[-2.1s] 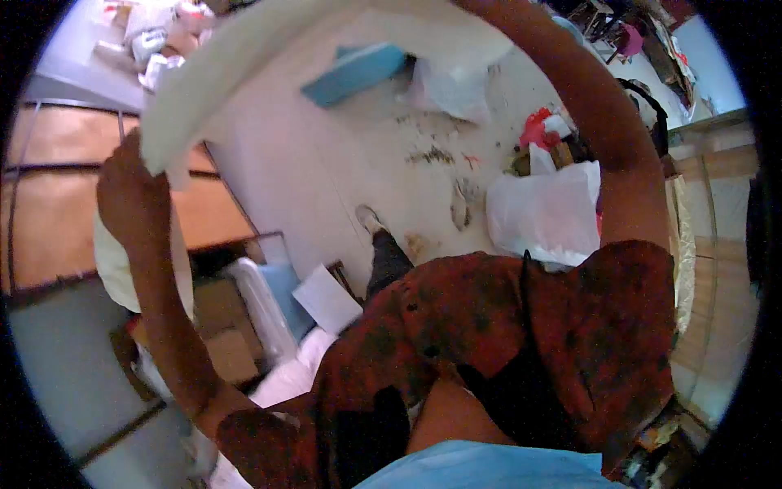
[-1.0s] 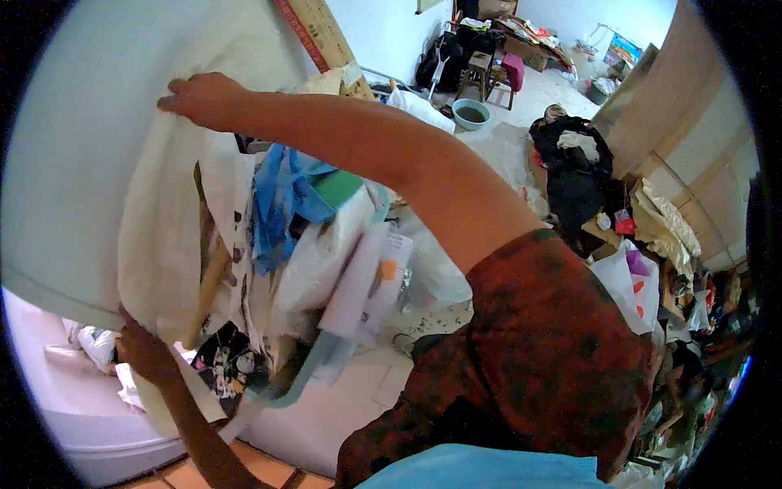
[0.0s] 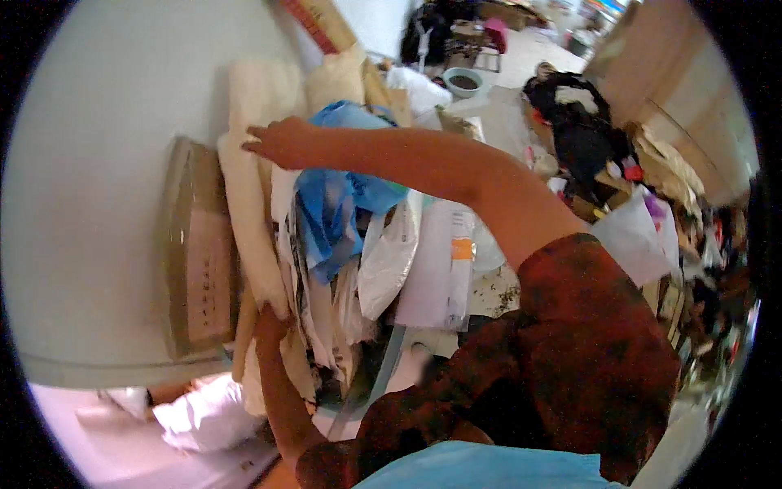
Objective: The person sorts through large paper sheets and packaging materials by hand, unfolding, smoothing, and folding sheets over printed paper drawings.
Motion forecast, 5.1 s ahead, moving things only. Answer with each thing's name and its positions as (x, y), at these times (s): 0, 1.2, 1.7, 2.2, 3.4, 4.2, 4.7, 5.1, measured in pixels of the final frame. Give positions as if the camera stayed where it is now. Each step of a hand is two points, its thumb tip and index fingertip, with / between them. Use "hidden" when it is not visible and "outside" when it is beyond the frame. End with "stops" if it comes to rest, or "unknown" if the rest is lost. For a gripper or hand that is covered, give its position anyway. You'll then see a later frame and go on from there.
rolled cream paper bundle: (250, 214) (214, 252) stops
left hand: (290, 320)/(270, 302) (621, 343)/(629, 332) (647, 343)/(650, 341) (676, 362)/(678, 362) unknown
right hand: (275, 156)/(248, 145) (643, 388)/(644, 382) (640, 424)/(643, 420) (663, 437)/(669, 434) unknown

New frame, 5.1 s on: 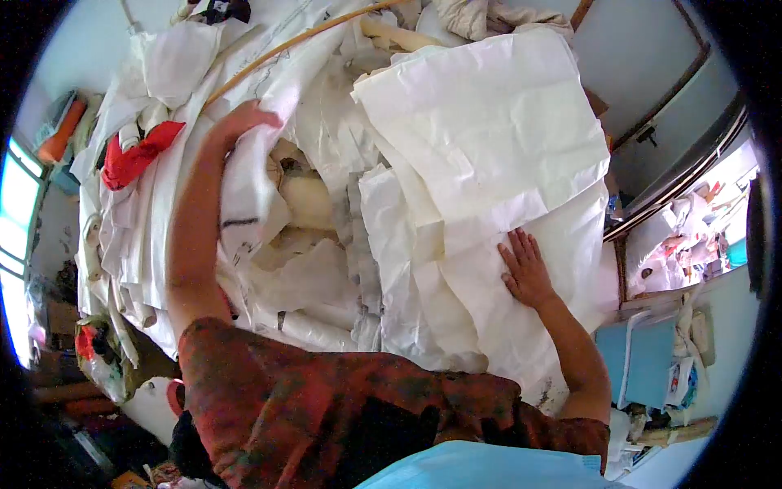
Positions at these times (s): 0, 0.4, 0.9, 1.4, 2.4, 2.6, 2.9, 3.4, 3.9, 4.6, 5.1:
long bamboo stick: (299, 39) (299, 39) (358, 110) (354, 148) (482, 202) (494, 220) (546, 244) (576, 261) (572, 251) (625, 125) (661, 88)
white paper roll in plastic sleeve: (291, 88) (307, 106) (463, 90) (441, 162) (459, 102) (459, 102) (459, 102) (459, 102) (459, 102) (459, 102) hidden
left hand: (276, 126)/(270, 112) (259, 208)/(256, 175) (356, 171)/(355, 127) (296, 163)/(304, 162) (469, 209)/(484, 206) (502, 209)/(505, 194) (544, 179)/(548, 177) (593, 176)/(596, 188) (646, 231)/(641, 221) (719, 183)/(712, 175) (707, 158)/(703, 151)
right hand: (503, 273)/(500, 244) (505, 274)/(501, 244) (530, 151)/(512, 139) (500, 133)/(490, 139) (627, 357)/(628, 356) (607, 372)/(609, 371) (614, 361)/(609, 363) (615, 372)/(614, 374) (592, 349)/(592, 346) (620, 324)/(616, 324) (640, 319)/(636, 318)

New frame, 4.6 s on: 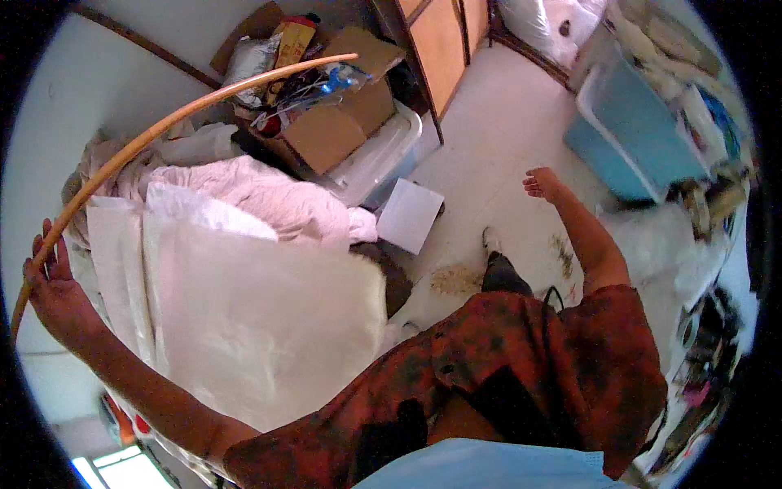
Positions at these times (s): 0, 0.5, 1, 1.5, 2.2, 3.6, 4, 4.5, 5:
long bamboo stick: (144, 138) outside hidden hidden hidden hidden hidden hidden hidden
left hand: (33, 271)/(38, 245) outside unknown
right hand: (528, 169)/(525, 173) (568, 120)/(563, 123) unknown

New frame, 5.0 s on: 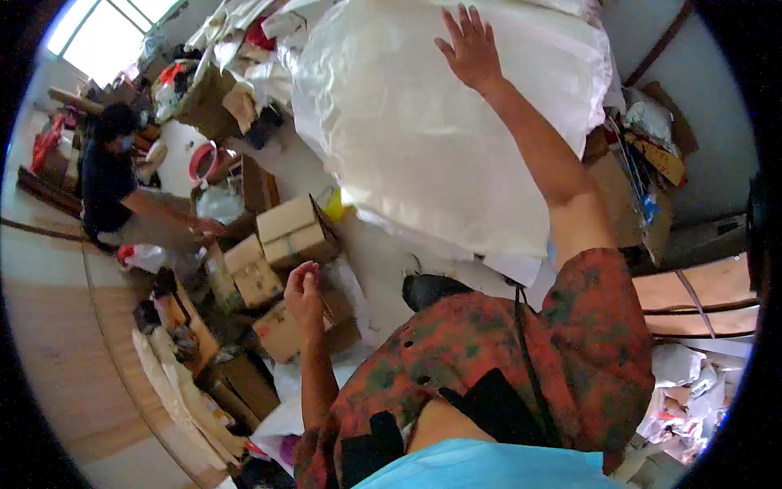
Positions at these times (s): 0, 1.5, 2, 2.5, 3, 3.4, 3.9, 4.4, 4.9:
white paper roll in plastic sleeve: hidden outside outside (483, 18) (503, 35) (512, 39) outside outside outside
left hand: (310, 275)/(313, 266) outside outside outside outside outside outside (265, 13)/outside (250, 6)/(251, 6)
right hand: (440, 47)/(447, 18) (432, 38)/(441, 13) outside outside/(507, 6) outside outside outside outside outside

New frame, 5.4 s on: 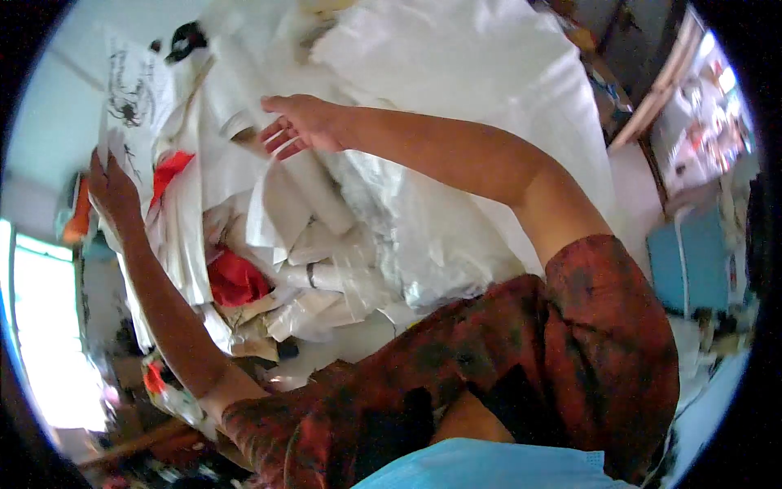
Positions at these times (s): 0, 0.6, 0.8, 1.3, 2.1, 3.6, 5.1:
paper sheet with ink landscape drawing: (132, 104) (586, 67) (576, 109) (535, 142) (541, 154) (615, 256) (615, 256)
large creased white paper sheet: (186, 220) (186, 220) (186, 220) (186, 220) (186, 220) (238, 61) (441, 123)
left hand: (111, 155)/(106, 143) (537, 129)/(563, 130) (558, 217)/(566, 203) (553, 274)/(553, 241) (207, 230)/(180, 229) unknown
right hand: (266, 104)/(265, 120) (614, 151)/(594, 119) (624, 177)/(615, 157) (592, 202)/(594, 187) (636, 174)/(663, 163) outside (606, 134)/(591, 136)

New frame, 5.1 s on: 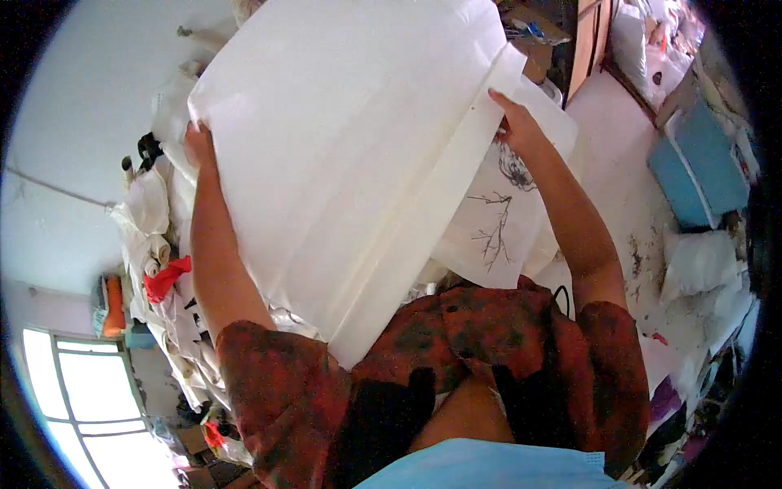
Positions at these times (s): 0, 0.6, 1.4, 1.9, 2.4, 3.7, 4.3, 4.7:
large creased white paper sheet: (348, 153) (375, 150) (391, 183) (372, 165) (403, 123) (470, 187) (524, 167) hidden
left hand: (199, 119)/(194, 122) (184, 127)/(171, 119) (268, 162)/(243, 153) (171, 151)/(158, 151) (249, 104)/(237, 82) (368, 155)/(377, 128) (551, 311)/(545, 223) unknown
right hand: (495, 88)/(488, 97) (561, 116)/(552, 113) (568, 113)/(565, 107) (580, 128)/(575, 124) (572, 158)/(570, 156) (615, 194)/(614, 195) (671, 111)/(669, 103) unknown

